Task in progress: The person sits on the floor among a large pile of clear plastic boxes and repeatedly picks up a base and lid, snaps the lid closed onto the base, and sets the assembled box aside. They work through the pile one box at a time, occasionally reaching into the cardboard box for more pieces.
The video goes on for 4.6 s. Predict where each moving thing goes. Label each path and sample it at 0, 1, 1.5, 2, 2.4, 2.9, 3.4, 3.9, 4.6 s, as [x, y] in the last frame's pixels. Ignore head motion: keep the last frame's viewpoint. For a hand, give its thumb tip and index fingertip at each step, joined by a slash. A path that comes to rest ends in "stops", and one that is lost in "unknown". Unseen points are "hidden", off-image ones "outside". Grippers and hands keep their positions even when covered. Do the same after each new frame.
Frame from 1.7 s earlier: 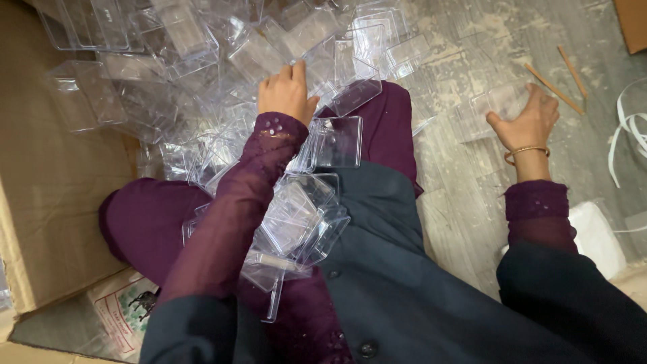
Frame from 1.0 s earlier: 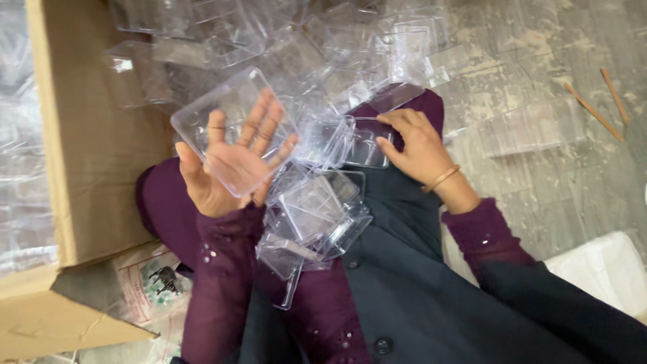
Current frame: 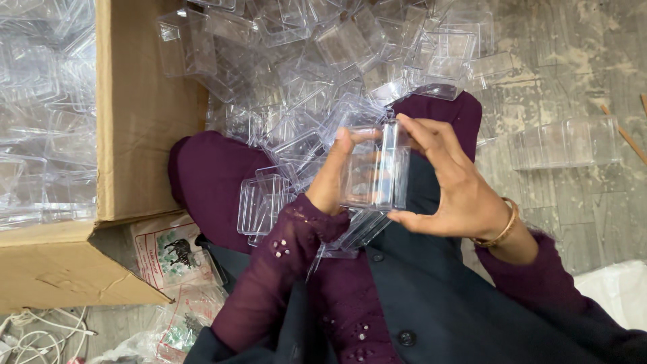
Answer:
clear plastic box base: [364, 170] [381, 174] [637, 137] [612, 136] stops
clear plastic lid: [394, 165] [404, 175] outside [642, 133] stops
clear plastic box base: hidden hidden [398, 45] [407, 52] [407, 61] [362, 130] [291, 168] [301, 181] [305, 187]
clear plastic lid: hidden hidden hidden hidden hidden [398, 147] [373, 100] [336, 169] [348, 172]
left hand: [338, 131]/[378, 135] [361, 134]/[391, 144] [440, 110]/[442, 60] [421, 108]/[428, 66] [420, 100]/[427, 62] [346, 145]/[342, 109] [244, 150]/[297, 125] [282, 150]/[323, 136] [298, 149]/[329, 134]
right hand: [394, 218]/[404, 117] [396, 226]/[408, 129] [605, 154]/outside [591, 145]/[643, 122] [475, 159]/[473, 139] [415, 176]/[416, 168] [379, 100]/[374, 81] [339, 210]/[349, 165] [343, 230]/[344, 123]

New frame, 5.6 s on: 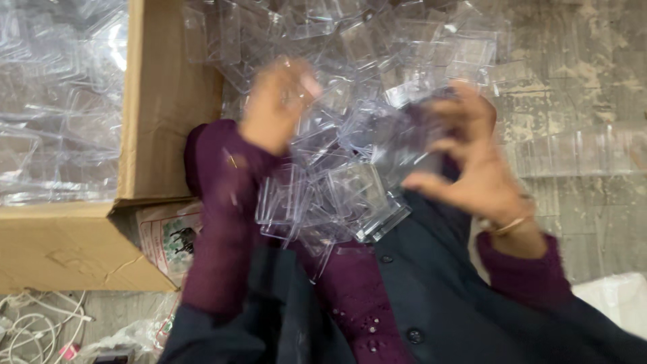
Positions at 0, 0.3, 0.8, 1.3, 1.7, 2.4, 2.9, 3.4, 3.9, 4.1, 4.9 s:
clear plastic box base: [404, 142] outside outside [646, 143] outside outside stops
clear plastic lid: [433, 136] outside outside outside hidden hidden hidden hidden hidden outside outside
clear plastic box base: [212, 32] [224, 33] [225, 76] [203, 114] [257, 126] [358, 162] [365, 163] [377, 170] [449, 141] [470, 155] outside
clear plastic lid: hidden hidden hidden hidden hidden [418, 118] [405, 166] [401, 170] [470, 140] [488, 155] outside
clear plastic box base: hidden hidden hidden hidden hidden hidden hidden hidden hidden [342, 46] [348, 66]
left hand: [300, 89]/[296, 74] [239, 69]/[226, 45] [191, 68]/[195, 59] [177, 102]/[210, 82] [203, 109]/[261, 92] [325, 125]/[363, 124] [346, 129]/[379, 128] [357, 133]/[389, 132] [376, 76]/[367, 25] [363, 82]/[355, 41] [337, 74]/[305, 29]
right hand: [418, 183]/[465, 91] [640, 151]/outside [628, 157]/outside [628, 154]/outside [539, 125]/[556, 110] [427, 154]/[433, 119] [393, 218]/[424, 118] [390, 221]/[409, 125] [441, 186]/[483, 108] [469, 187]/[511, 122] outside

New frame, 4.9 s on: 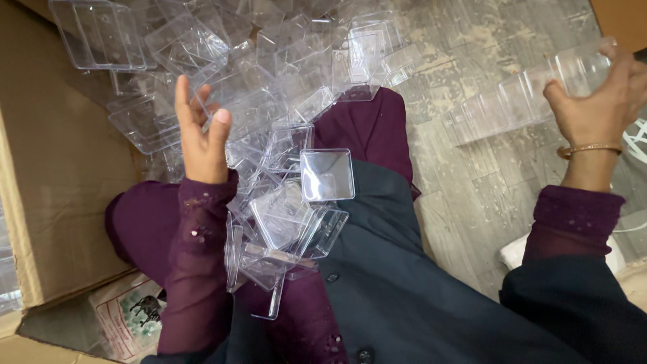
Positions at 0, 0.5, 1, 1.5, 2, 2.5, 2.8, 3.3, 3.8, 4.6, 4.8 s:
clear plastic box base: [238, 101] [213, 141] [197, 171] [221, 176] [234, 172] [241, 174] [262, 170] [623, 56] [624, 54] hidden hidden
clear plastic lid: [328, 174] [328, 174] [325, 160] [250, 171] [240, 175] [240, 181] [266, 177] outside outside hidden hidden
clear plastic box base: hidden hidden hidden hidden hidden hidden hidden hidden hidden [269, 148] [234, 149]
clear plastic lid: hidden hidden hidden hidden hidden hidden hidden [356, 87] [356, 87] [336, 115] [290, 145]
left hand: [226, 114]/[183, 78] [174, 148]/[151, 100] [183, 197]/[144, 139] [239, 212]/[179, 135] [269, 215]/[186, 124] [272, 221]/[197, 124] [283, 212]/[277, 177] [250, 152]/[243, 122] [244, 149]/[245, 131] [266, 170]/[247, 130] [253, 169]/[193, 121]
right hand: [564, 98]/[603, 64] [379, 154]/[379, 119] [335, 149]/[330, 123] [275, 194]/[259, 147] [277, 213]/[241, 116] [286, 220]/[249, 129] [286, 223]/[254, 129] [590, 84]/outside [596, 80]/outside [351, 122]/[354, 120] [301, 146]/[295, 140]

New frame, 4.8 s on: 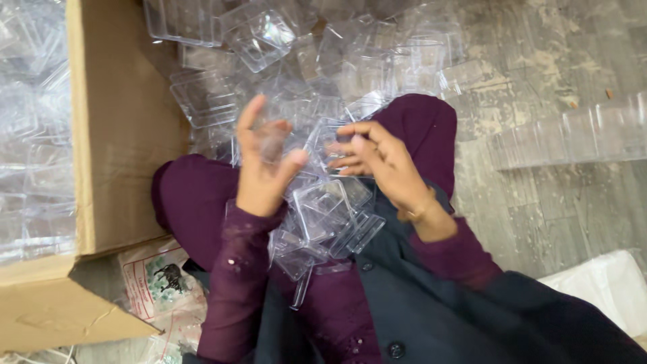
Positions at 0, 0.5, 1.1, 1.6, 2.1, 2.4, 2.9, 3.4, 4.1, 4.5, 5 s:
stack of clear plastic boxes: [521, 146] [521, 146] [521, 146] [521, 146] [521, 146] [521, 146] [521, 146] [521, 146] [532, 120] [532, 44] outside
clear plastic box with lid: [553, 139] [553, 139] [553, 139] [553, 139] [553, 139] [553, 139] [553, 139] [553, 139] [569, 110] [562, 21] hidden
clear plastic box base: [579, 133] [579, 133] [579, 133] [579, 133] [579, 133] [579, 133] [579, 133] [579, 133] [595, 103] [586, 7] hidden
clear plastic box base: [610, 127] [610, 127] [610, 127] [610, 127] [610, 127] [610, 127] [610, 127] [610, 127] [626, 97] outside hidden
clear plastic box base: [288, 136] [289, 170] [323, 168] [334, 168] [348, 172] outside outside outside hidden hidden hidden
clear plastic lid: [344, 142] [354, 149] [353, 166] [358, 170] [374, 173] outside outside hidden hidden hidden hidden
left hand: [308, 159]/[257, 104] [251, 146]/[295, 127] [301, 142]/[338, 132] [312, 140]/[347, 130] [334, 139]/[371, 136] [347, 143]/[358, 129] [325, 143]/[341, 135] [335, 170]/[329, 146] [336, 175]/[330, 147] [335, 173]/[328, 139] [338, 172]/[330, 136]
right hand: [354, 145]/[347, 138] [350, 167]/[395, 118] [355, 223]/[369, 117] [356, 223]/[360, 126] [362, 226]/[377, 126] [634, 134]/outside outside [620, 176]/[646, 171] [500, 144]/[549, 136] [497, 73]/[550, 60] [512, 14]/[546, 4]

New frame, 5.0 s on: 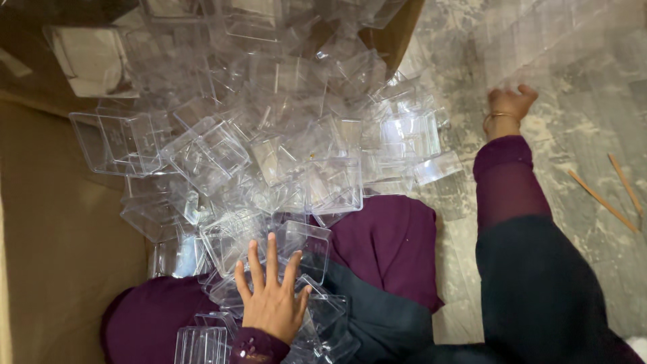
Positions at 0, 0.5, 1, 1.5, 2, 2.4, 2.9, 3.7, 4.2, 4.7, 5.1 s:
clear plastic box base: [235, 241] [235, 241] [250, 256] [247, 296] [200, 305] [200, 307] [201, 309] [219, 305] [264, 298] [277, 311] [283, 313]
clear plastic lid: hidden hidden hidden hidden [294, 243] [278, 218] [279, 230] [271, 303] [273, 337] [285, 338] [293, 339]
left hand: [308, 287]/[297, 248] [309, 287]/[299, 250] [291, 286]/[281, 252] [199, 348]/[223, 266] outside/[155, 297] [114, 362]/[168, 297] outside/[166, 301] [123, 353]/[195, 292] [201, 324]/[257, 276] [233, 317]/[282, 276] [247, 316]/[289, 280]
right hand: [494, 80]/[531, 69] [453, 100]/[454, 99] [463, 130]/[453, 122] [289, 261]/[278, 262] [283, 265]/[290, 238] [290, 236]/[292, 215] [265, 236]/[277, 219] [285, 308]/[279, 268] outside/[269, 302] outside/[263, 311] outside/[273, 309]

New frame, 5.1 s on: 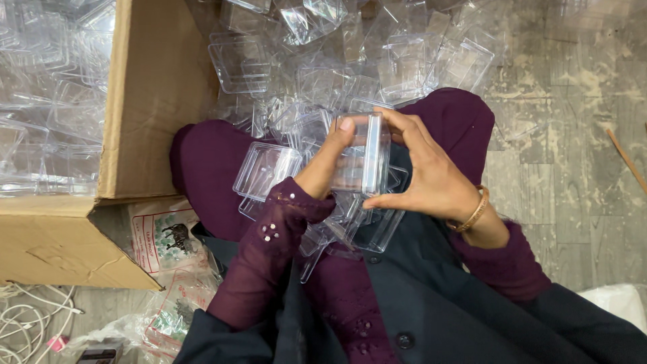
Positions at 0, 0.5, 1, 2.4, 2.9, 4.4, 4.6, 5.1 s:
clear plastic box base: [354, 154] [497, 122] [520, 143] hidden hidden hidden hidden [528, 168]
clear plastic lid: [377, 154] [523, 120] [529, 139] hidden hidden hidden hidden hidden
clear plastic box base: hidden hidden hidden [325, 170] [342, 145] [542, 147] [557, 163] [548, 163]
clear plastic lid: hidden hidden hidden [361, 169] [382, 147] [558, 143] [569, 161] [560, 161]
clear plastic box base: hidden hidden hidden hidden hidden [334, 77] [341, 88] [346, 87]
left hand: [345, 121]/[371, 120] [369, 114]/[368, 87] [339, 104]/[342, 85] [293, 136]/[335, 124] [323, 110]/[359, 110] [359, 93]/[356, 75] [356, 107]/[363, 94] [311, 73]/[320, 67]
right hand: [366, 209]/[378, 108] [474, 161]/[541, 102] [502, 138]/[534, 116] [363, 189]/[369, 154] [374, 193]/[402, 93] [516, 151]/[582, 120] [529, 165]/[585, 145] [529, 166]/[577, 145]

